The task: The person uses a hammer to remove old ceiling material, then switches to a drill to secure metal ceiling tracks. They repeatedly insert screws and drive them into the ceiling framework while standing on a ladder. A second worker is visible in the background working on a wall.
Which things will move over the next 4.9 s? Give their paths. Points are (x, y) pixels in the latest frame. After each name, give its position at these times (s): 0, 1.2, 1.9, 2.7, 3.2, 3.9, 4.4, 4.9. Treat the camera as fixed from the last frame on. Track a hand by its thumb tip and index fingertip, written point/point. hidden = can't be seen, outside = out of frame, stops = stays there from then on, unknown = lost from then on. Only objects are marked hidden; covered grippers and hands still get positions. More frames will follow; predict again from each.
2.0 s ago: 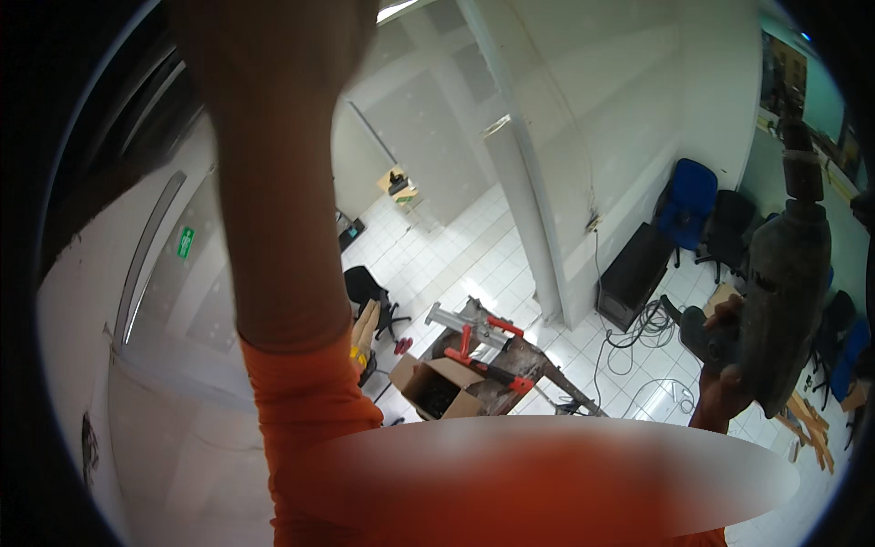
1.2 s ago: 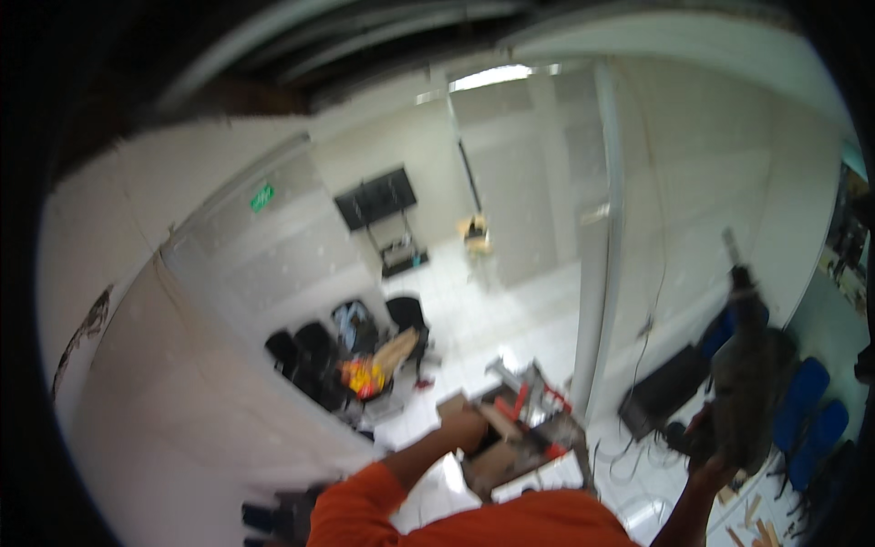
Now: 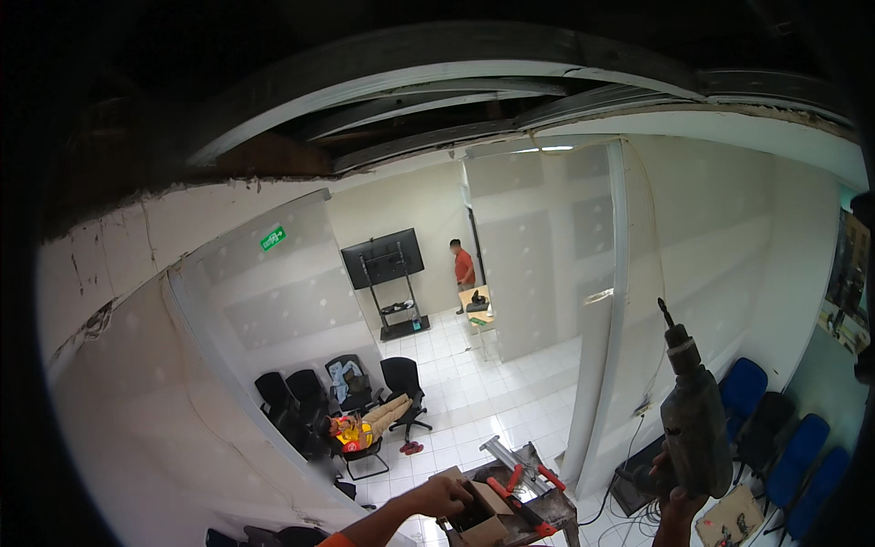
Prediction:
dark corded power drill: (694, 427) (665, 314) (629, 242) (560, 257) (541, 253) (563, 258) (547, 263) (540, 263)
small black screw: hidden (552, 151) (535, 153) (525, 154) (509, 168) (514, 176) (518, 180) (512, 184)
left hand: (461, 507)/(469, 503) (544, 163)/(571, 168) (534, 118)/(546, 118) (534, 166)/(529, 169) (442, 185)/(425, 150) (418, 170)/(405, 118) (426, 182)/(420, 130) (481, 181)/(470, 136)
right hand: (670, 482)/(682, 438) (652, 358)/(654, 333) (644, 287)/(629, 242) (584, 276)/(550, 274) (564, 268)/(533, 266) (583, 273)/(551, 268) (566, 279)/(538, 278) (561, 276)/(532, 276)

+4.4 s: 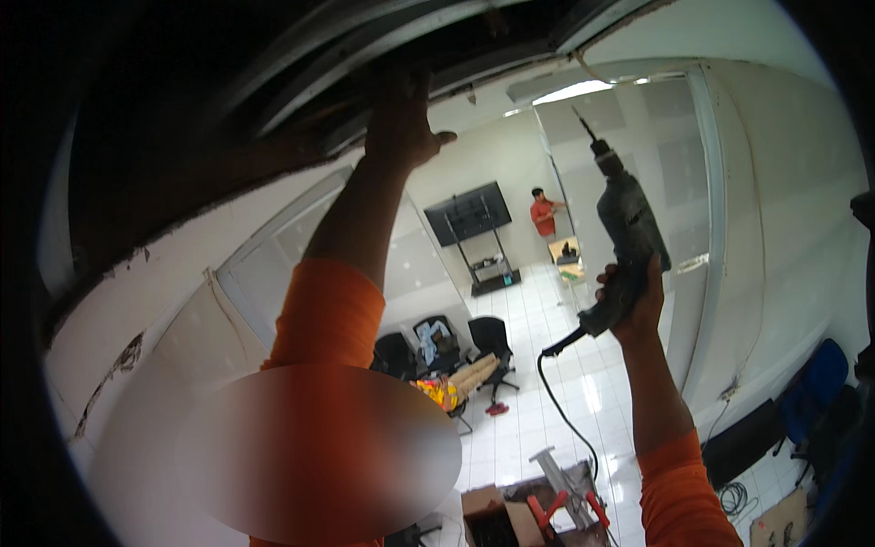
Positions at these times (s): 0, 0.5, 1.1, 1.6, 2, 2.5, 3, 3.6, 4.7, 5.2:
dark corded power drill: (630, 230) (621, 230) (615, 228) (613, 228) (605, 224) (591, 214) (587, 210) (585, 204) (583, 196) (585, 206)
small black screw: (577, 114) (568, 119) (574, 115) (575, 118) (571, 115) (565, 108) (561, 110) (559, 110) (558, 107) hidden
left hand: (451, 132)/(424, 67) (523, 119)/(491, 61) (540, 112)/(509, 83) (547, 117)/(513, 93) (548, 116)/(515, 95) (547, 117)/(519, 89) (544, 114)/(515, 92) (543, 116)/(515, 102) (539, 114)/(512, 89) (535, 114)/(507, 84)
right hand: (657, 254)/(619, 251) (649, 250)/(610, 249) (640, 250)/(601, 246) (636, 248)/(600, 244) (630, 244)/(593, 242) (616, 232)/(583, 230) (611, 227)/(580, 226) (608, 221)/(576, 219) (604, 212)/(574, 211) (608, 225)/(577, 222)

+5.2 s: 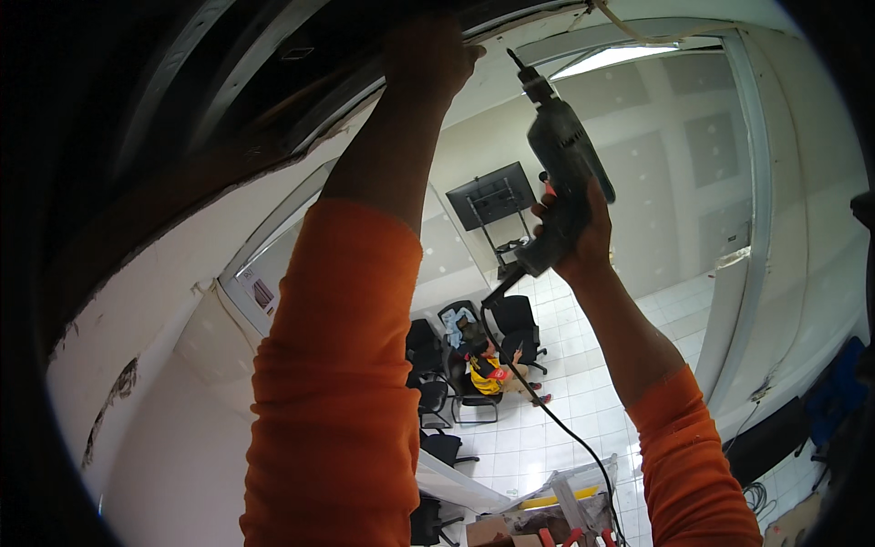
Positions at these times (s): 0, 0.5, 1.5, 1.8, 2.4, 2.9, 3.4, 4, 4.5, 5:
dark corded power drill: (566, 159) (672, 308) (755, 429) (755, 452) (736, 461) (732, 411) (741, 429) (740, 444) (734, 436) (722, 343)
left hand: (481, 50)/(441, 23) (471, 56)/(434, 34) (509, 38)/(510, 43) (502, 39)/(508, 48) (514, 32)/(518, 47) (539, 53)/(521, 58) (504, 43)/(513, 48) (519, 37)/(516, 49) (515, 42)/(523, 48) (703, 276)/(682, 266)
right hand: (599, 180)/(558, 180) (699, 343)/(655, 340) (768, 459)/(733, 453) (767, 479)/(737, 469) (750, 486)/(720, 479) (749, 444)/(714, 426) (755, 464)/(721, 446) (751, 476)/(727, 462) (744, 466)/(718, 452) (741, 400)/(705, 363)

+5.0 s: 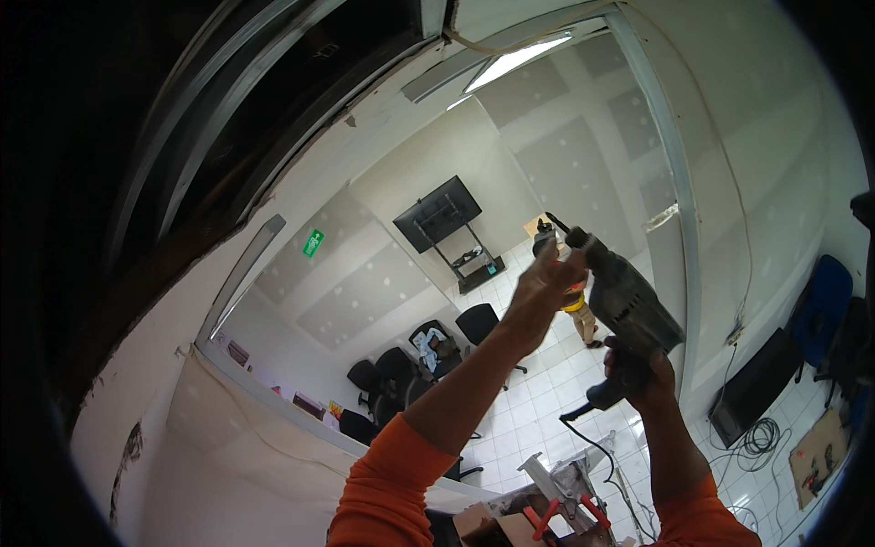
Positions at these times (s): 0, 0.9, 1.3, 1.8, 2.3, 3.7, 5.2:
dark corded power drill: (629, 304) (540, 274) (493, 205) (464, 176) (461, 177) (460, 167) (686, 373)
left hand: (572, 250)/(570, 245) (512, 222)/(512, 232) (482, 162)/(466, 164) (462, 135)/(435, 136) (458, 134)/(428, 135) (422, 109)/(399, 124) (381, 92)/(384, 93)
right hand: (660, 352)/(621, 326) (555, 288)/(533, 286) (516, 205)/(482, 217) (486, 172)/(453, 189) (480, 170)/(450, 187) (485, 170)/(456, 187) (713, 395)/(676, 400)

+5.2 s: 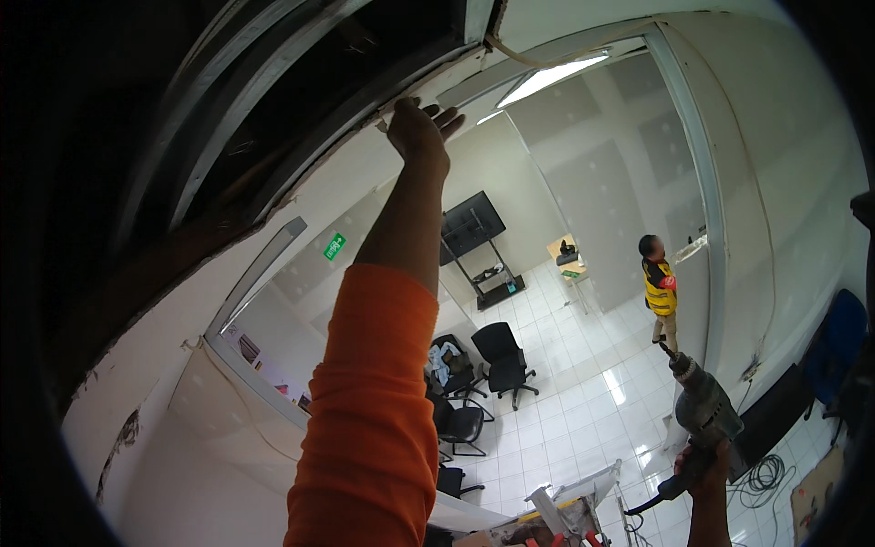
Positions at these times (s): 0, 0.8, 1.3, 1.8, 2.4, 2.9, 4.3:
dark corded power drill: (707, 413) (728, 426) (733, 426) (732, 411) (720, 403) (699, 363) (691, 345)
right hand: (731, 437)/(694, 440) (748, 451)/(714, 450) (753, 450)/(719, 450) (751, 437)/(718, 433) (744, 430)/(707, 429) (724, 397)/(683, 384) (721, 384)/(677, 373)

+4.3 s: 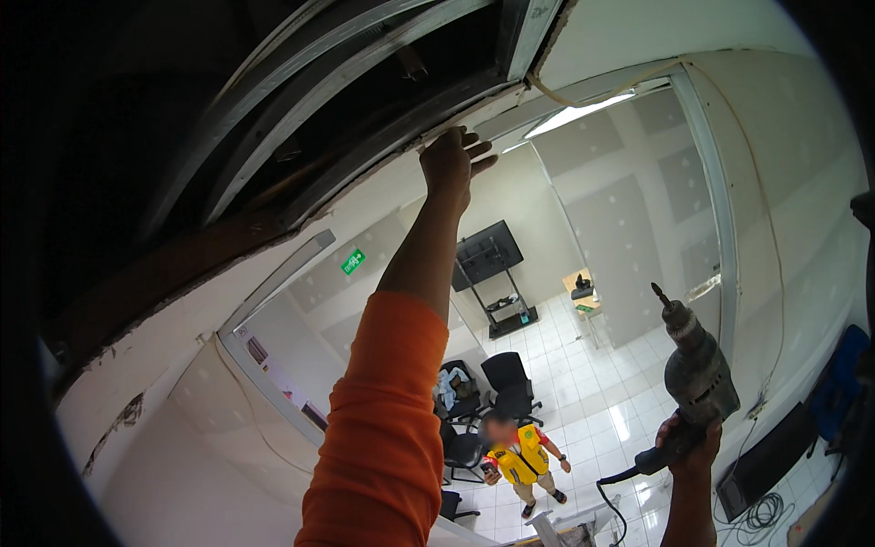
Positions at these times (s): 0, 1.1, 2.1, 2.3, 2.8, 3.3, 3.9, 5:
dark corded power drill: (699, 380) (703, 396) (701, 397) (698, 377) (680, 349) (644, 357) (637, 343) (605, 307)
small black screw: hidden hidden (478, 136) (586, 169) (594, 209) (544, 225) (534, 215) (499, 195)
left hand: (459, 130)/(471, 134) (459, 128)/(468, 133) (494, 141)/(501, 149) (588, 171)/(599, 178) (601, 214)/(616, 215) (549, 227)/(563, 222) (535, 219)/(555, 213) (503, 199)/(521, 193)
right hand: (725, 417)/(683, 406) (727, 432)/(682, 419) (722, 434)/(682, 417) (714, 425)/(687, 388) (685, 400)/(671, 364) (655, 410)/(630, 377) (669, 388)/(635, 357) (647, 340)/(600, 328)

